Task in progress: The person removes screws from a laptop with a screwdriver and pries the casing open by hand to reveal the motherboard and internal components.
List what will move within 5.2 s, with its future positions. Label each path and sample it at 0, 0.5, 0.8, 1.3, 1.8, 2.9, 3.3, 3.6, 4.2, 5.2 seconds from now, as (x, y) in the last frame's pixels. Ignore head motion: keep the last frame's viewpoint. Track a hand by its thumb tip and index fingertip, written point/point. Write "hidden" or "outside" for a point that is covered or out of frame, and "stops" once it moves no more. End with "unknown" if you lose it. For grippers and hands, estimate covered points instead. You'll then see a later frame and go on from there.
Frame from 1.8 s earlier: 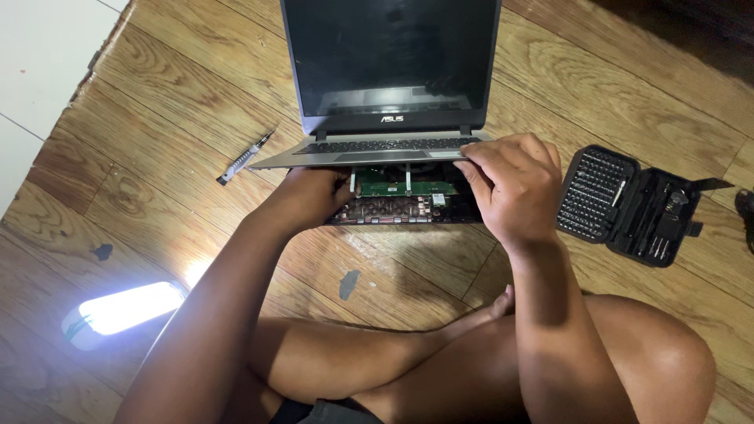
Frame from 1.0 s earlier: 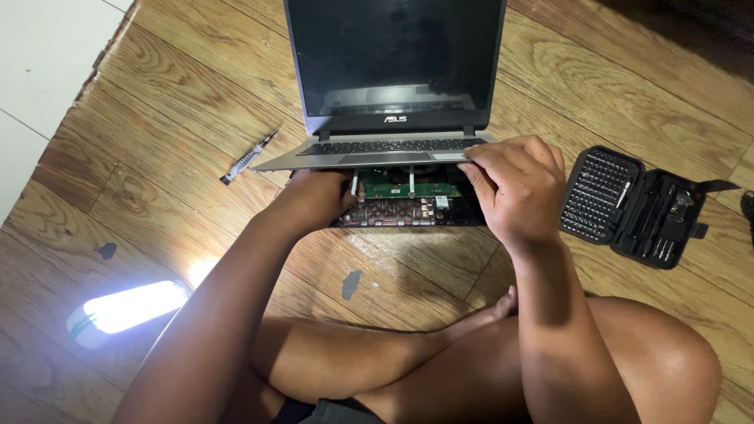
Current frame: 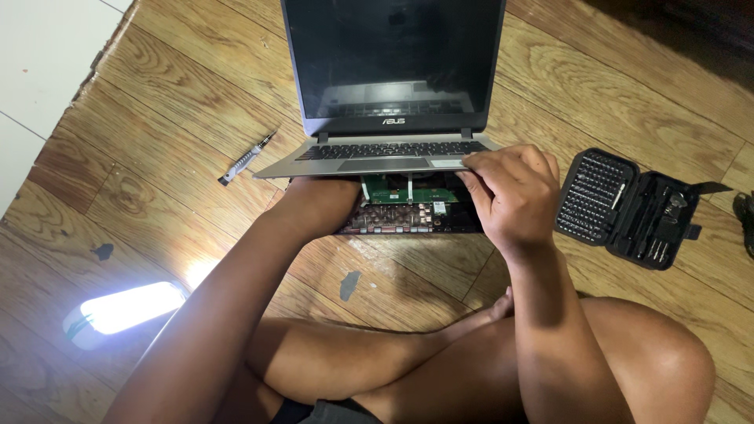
silver laptop keyboard top case: (382, 155) (388, 154) (390, 154) (400, 159) (415, 163) (411, 164) (411, 161) (380, 155) (372, 148) (368, 152)
left hand: (346, 191)/(354, 181) (344, 201)/(345, 193) (392, 204)/(391, 202) (392, 200)/(392, 198) (398, 205)/(391, 190) (392, 206)/(394, 188) (376, 240)/(384, 221) (261, 200)/(262, 193) (282, 190)/(301, 182) (299, 184)/(306, 185)
right hand: (458, 168)/(468, 164) (460, 168)/(473, 162) (468, 167)/(476, 161) (466, 170)/(481, 165) (465, 177)/(485, 170) (463, 181)/(483, 172) (465, 173)/(486, 165) (462, 164)/(486, 159) (464, 160)/(482, 155) (457, 154)/(479, 145)

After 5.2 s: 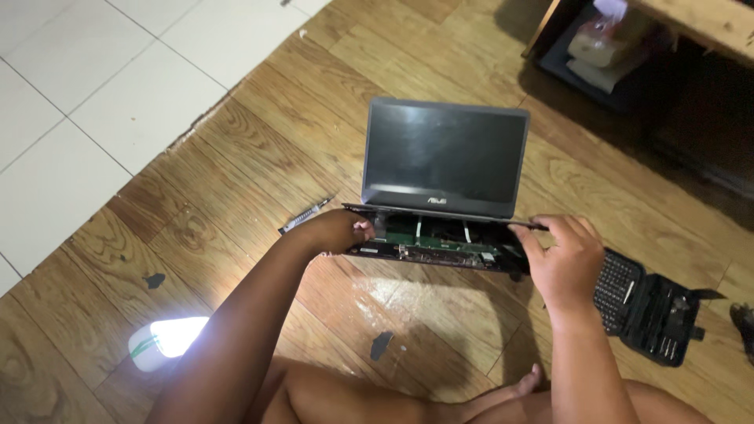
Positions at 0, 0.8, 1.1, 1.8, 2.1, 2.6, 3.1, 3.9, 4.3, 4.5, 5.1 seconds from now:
left hand: (367, 236)/(370, 238) (369, 236)/(375, 235) (370, 239)/(370, 239) (374, 236)/(377, 237) (371, 238)/(375, 240) (374, 237)/(380, 239) (384, 237)/(367, 243) (385, 238)/(384, 228) (385, 236)/(384, 230) (384, 232)/(383, 228) (425, 256)/(416, 246)

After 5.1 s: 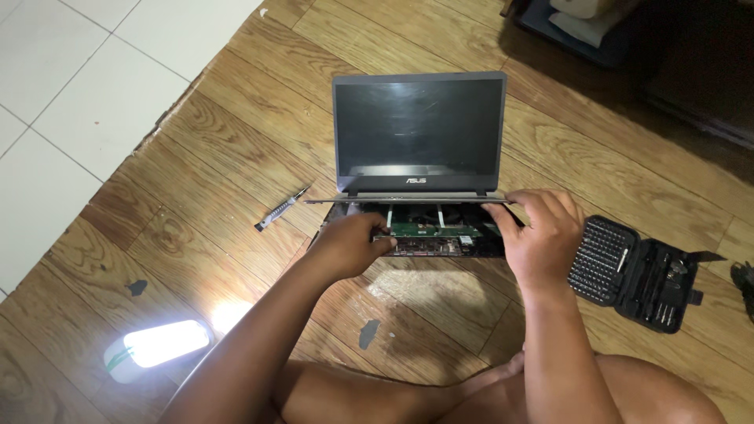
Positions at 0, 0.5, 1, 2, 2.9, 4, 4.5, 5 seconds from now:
silver laptop keyboard top case: (410, 199) (461, 197) (491, 198) (618, 182) (315, 191) (353, 174) (433, 150) (717, 139)
left hand: (393, 244)/(384, 234) (397, 232)/(388, 231) (436, 246)/(428, 244) (429, 259)/(420, 243) (392, 277)/(405, 262) (394, 287)/(407, 273) (385, 304)/(398, 294) (383, 303)/(388, 293)
right hand: (487, 203)/(508, 201) (487, 204)/(511, 200) (486, 205)/(510, 202) (489, 206)/(509, 201) (487, 191)/(504, 194) (510, 165)/(530, 169) (615, 147)/(642, 144) outside

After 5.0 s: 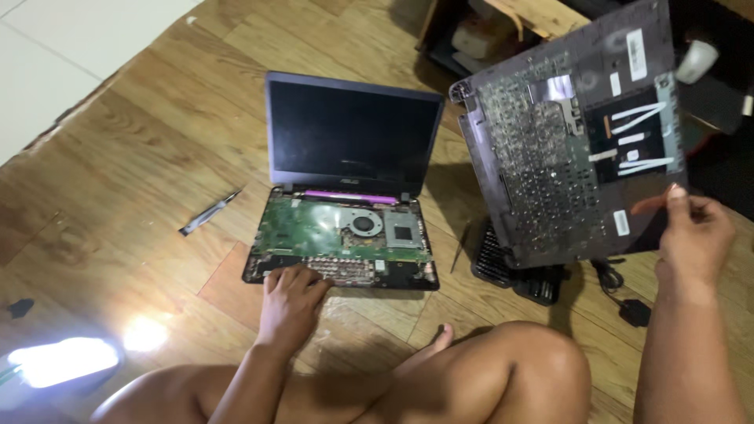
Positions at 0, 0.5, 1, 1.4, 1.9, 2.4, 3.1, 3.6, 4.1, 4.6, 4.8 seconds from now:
silver laptop keyboard top case: (571, 144) (534, 172) (503, 139) (467, 125) (449, 124) (454, 138) stops
open ASUS laptop: (349, 188) (349, 188) (349, 188) (349, 188) (349, 188) (353, 190) (358, 187) (367, 176) (352, 189) stops
left hand: (325, 294)/(330, 284) (321, 307)/(328, 295) (322, 308)/(326, 297) (326, 302)/(330, 296) (333, 303)/(342, 289) (340, 312)/(350, 303) (349, 317)/(353, 318) (345, 307)/(349, 307) (344, 308)/(342, 309) (335, 300)/(329, 296) (333, 293)/(330, 290)
right hand: (675, 193)/(672, 201) (605, 185)/(612, 198) (555, 137)/(561, 146) (520, 127)/(527, 134) (482, 143)/(489, 145) (431, 170)/(428, 176) (429, 170)/(428, 180) (435, 168)/(432, 178) (436, 186)/(433, 187) (444, 273)/(452, 263) (424, 309)/(431, 305)

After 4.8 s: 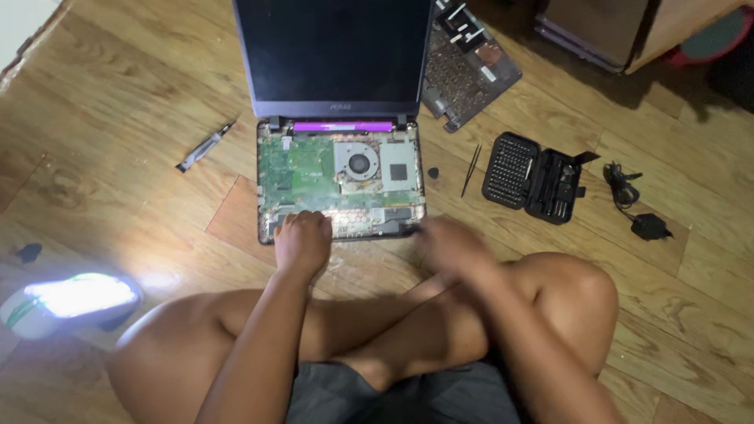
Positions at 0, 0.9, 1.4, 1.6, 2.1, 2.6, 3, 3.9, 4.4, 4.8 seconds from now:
silver laptop keyboard top case: (457, 64) (457, 64) (457, 64) (457, 64) (469, 32) (482, 10) (471, 57) stops
open ASUS laptop: (341, 118) (341, 118) (341, 118) (341, 118) (347, 114) (355, 118) (359, 109) (354, 99) stops
silver precision screwdriver: (204, 147) (204, 147) (204, 147) (204, 147) (204, 147) (204, 147) (204, 147) (203, 160) (264, 177) (405, 193)
left hand: (329, 223)/(327, 221) (463, 255)/(464, 276) (450, 218)/(473, 231) (366, 177)/(367, 174) (267, 198)/(255, 192) (270, 195)/(261, 190) (272, 187)/(265, 182) (210, 168)/(201, 155) (278, 187)/(270, 174) (382, 218)/(372, 201)
right hand: (422, 238)/(429, 235) (636, 186)/(645, 187) (562, 136)/(565, 144) (533, 155)/(537, 156) (455, 122)/(470, 108) (498, 97)/(506, 89) (427, 98)/(428, 104) (435, 147)/(440, 141) (438, 177)/(443, 171) (412, 204)/(414, 192)

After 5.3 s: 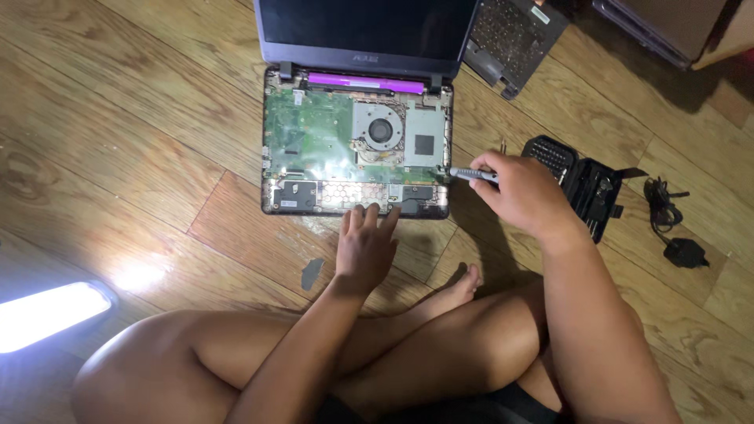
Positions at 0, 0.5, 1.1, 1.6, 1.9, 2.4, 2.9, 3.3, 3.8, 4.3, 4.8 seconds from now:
silver precision screwdriver: (477, 175) (517, 160) (557, 163) (498, 215) (519, 170) (484, 175) (451, 169) (436, 174) (418, 174) (430, 169) (432, 170)
left hand: (396, 244)/(395, 207) (372, 226)/(378, 211) (368, 206)/(376, 195) (371, 207)/(380, 195) (363, 217)/(373, 209) (389, 224)/(371, 221) (422, 219)/(417, 184) (422, 219)/(418, 185) (423, 219)/(418, 185) (426, 218)/(420, 185) (435, 191)/(436, 186)
right hand: (472, 184)/(476, 168) (497, 170)/(503, 155) (510, 172)/(507, 156) (456, 240)/(455, 240) (490, 199)/(496, 198) (471, 188)/(478, 180) (452, 189)/(462, 185) (449, 192)/(455, 187) (438, 174)/(449, 165) (439, 180)/(441, 170) (441, 177)/(447, 167)

